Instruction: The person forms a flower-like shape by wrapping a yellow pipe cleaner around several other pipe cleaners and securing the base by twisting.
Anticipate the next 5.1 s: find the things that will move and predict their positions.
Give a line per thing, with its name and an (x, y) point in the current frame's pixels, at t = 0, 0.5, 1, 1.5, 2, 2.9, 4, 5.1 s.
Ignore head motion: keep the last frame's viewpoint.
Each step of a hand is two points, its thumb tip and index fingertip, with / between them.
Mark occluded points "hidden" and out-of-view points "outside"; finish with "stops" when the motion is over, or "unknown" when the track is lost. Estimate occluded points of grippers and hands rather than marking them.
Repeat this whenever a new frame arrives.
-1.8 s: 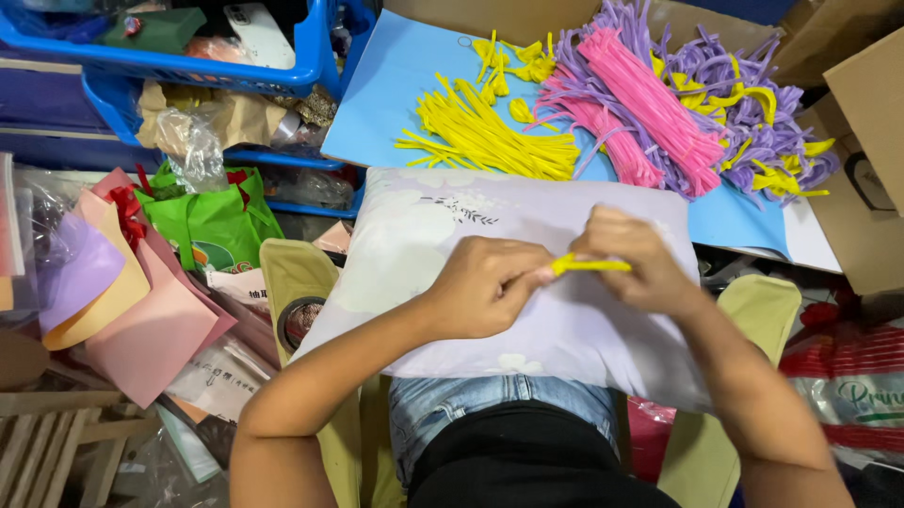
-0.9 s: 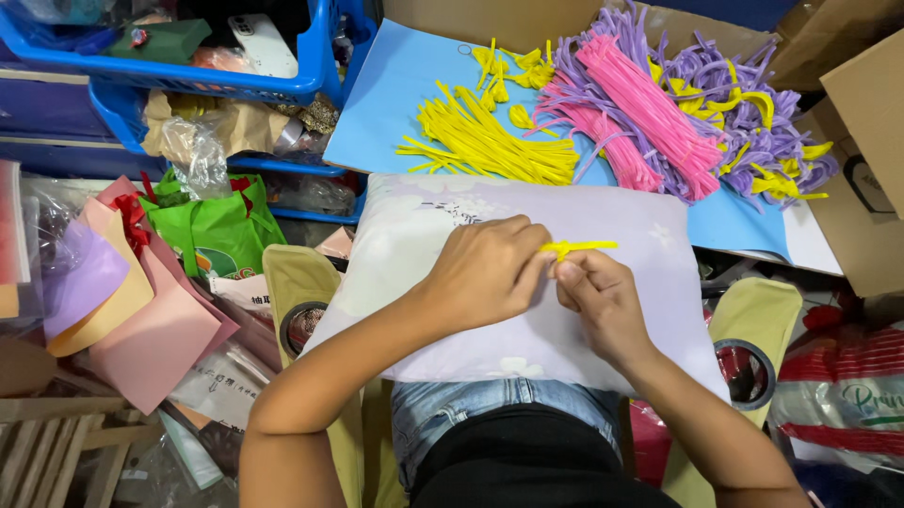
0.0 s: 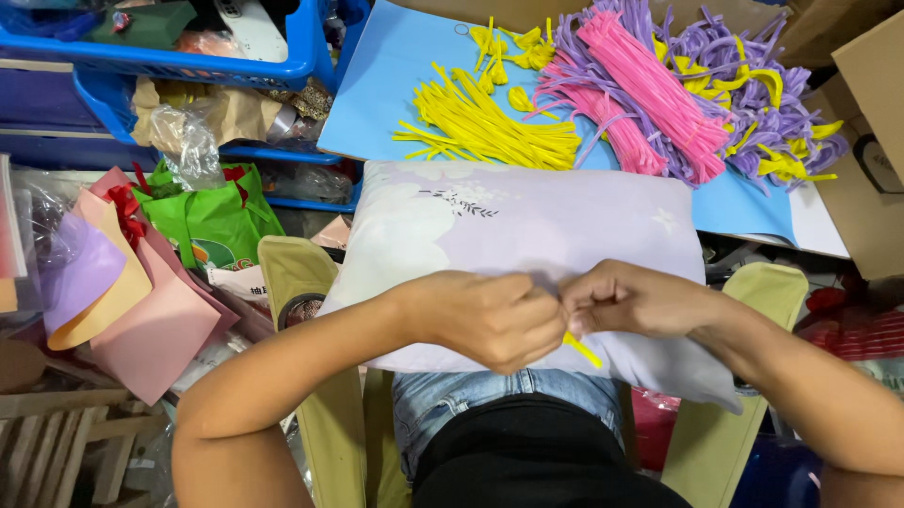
yellow pipe cleaner petal: (568, 336) (550, 293) (556, 291) (579, 314) (575, 316) (546, 178) (525, 182) (520, 264)
left hand: (553, 332)/(537, 322) (517, 285)/(520, 294) (523, 289)/(525, 295) (541, 316)/(531, 320) (541, 308)/(530, 315) (564, 156)/(574, 169) (540, 170)/(549, 165) (551, 264)/(541, 276)
right hand: (563, 320)/(585, 344) (564, 302)/(560, 295) (569, 290)/(568, 285) (572, 321)/(570, 312) (566, 319)/(566, 315) (547, 208)/(539, 218) (552, 213)/(546, 224) (556, 261)/(560, 258)

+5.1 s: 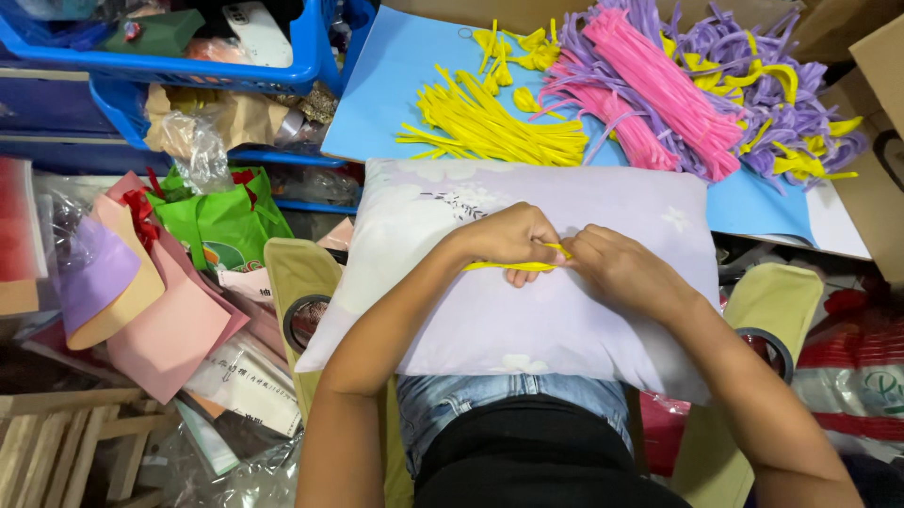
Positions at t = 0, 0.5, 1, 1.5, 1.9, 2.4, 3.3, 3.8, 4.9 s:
yellow pipe cleaner petal: (525, 264) (522, 264) (563, 274) (575, 295) (581, 300) (607, 280) (601, 327) (593, 336) (581, 302)
left hand: (557, 264)/(547, 275) (551, 261)/(545, 275) (563, 284)/(557, 294) (582, 304)/(568, 313) (567, 306)/(565, 314) (572, 295)/(576, 317) (591, 341)/(593, 369) (587, 346)/(583, 370) (583, 320)/(572, 309)
right hand: (562, 261)/(566, 258) (563, 253)/(556, 266) (580, 271)/(572, 271) (596, 291)/(589, 286) (589, 290)/(587, 292) (630, 266)/(628, 261) (611, 297)/(598, 292) (597, 304)/(580, 308) (568, 317)/(577, 272)

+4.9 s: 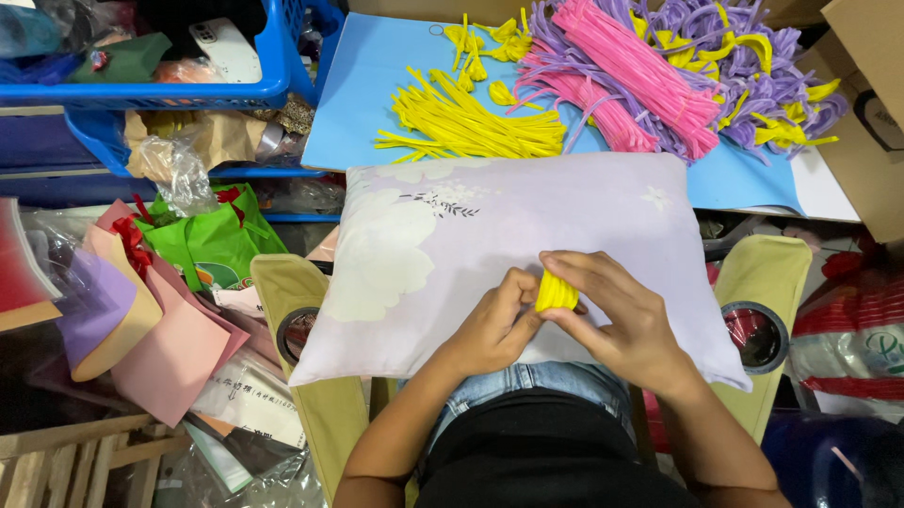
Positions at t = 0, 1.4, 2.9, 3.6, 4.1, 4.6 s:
yellow pipe cleaner petal: (555, 292) (534, 280) (529, 315) (526, 330) (527, 320) (528, 337)
left hand: (560, 309)/(550, 299) (533, 290)/(520, 300) (545, 311)/(533, 322) (546, 321)/(536, 336) (528, 306)/(515, 321) (531, 326)/(520, 329)
right hand: (542, 308)/(545, 263) (541, 298)/(544, 294) (544, 314)/(547, 323) (546, 331)/(558, 342) (536, 320)/(527, 321) (534, 330)/(521, 332)

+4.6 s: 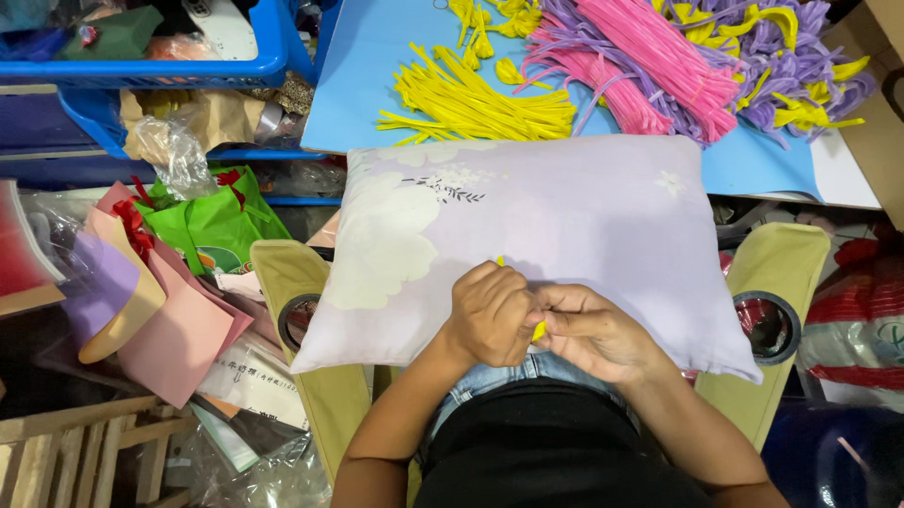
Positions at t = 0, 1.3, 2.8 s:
yellow pipe cleaner petal: (535, 327) (550, 270) hidden
left hand: (538, 317)/(526, 320) (551, 289)/(549, 303) (521, 265)/(537, 269)
right hand: (541, 320)/(527, 322) (557, 299)/(575, 231) (528, 108)/(505, 102)

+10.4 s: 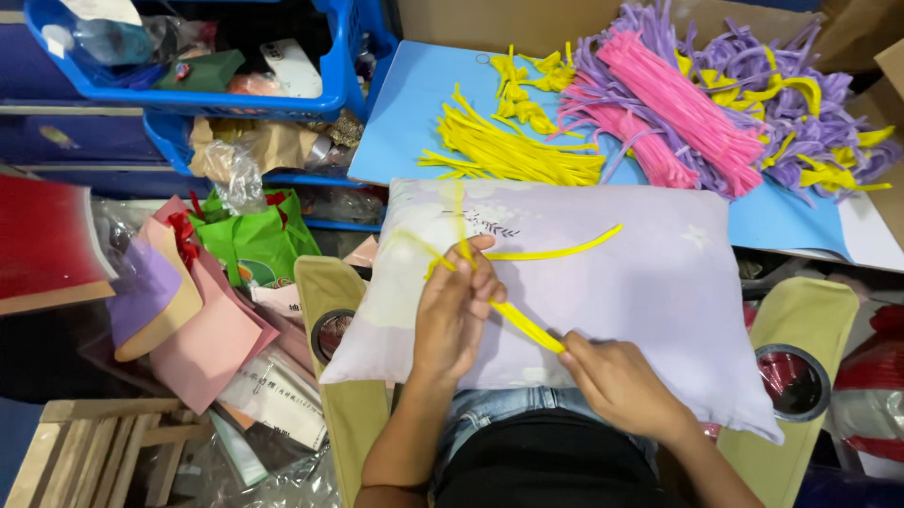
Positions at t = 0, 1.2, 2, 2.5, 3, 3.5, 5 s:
small bunch of yellow pipe cleaners: (503, 308) (490, 332) (476, 320) (456, 320) (464, 326) (538, 345) (553, 382)
left hand: (466, 263)/(486, 237) (400, 259)/(425, 294) (342, 297)/(359, 296) (338, 285)/(337, 291) (318, 285)/(337, 305) (495, 303)/(522, 323) (593, 342)/(593, 382)
right hand: (564, 360)/(576, 366) (556, 403)/(571, 405) (592, 360)/(594, 388) (583, 353)/(579, 373) (598, 351)/(592, 361) (605, 341)/(611, 361) (600, 342)/(595, 340)

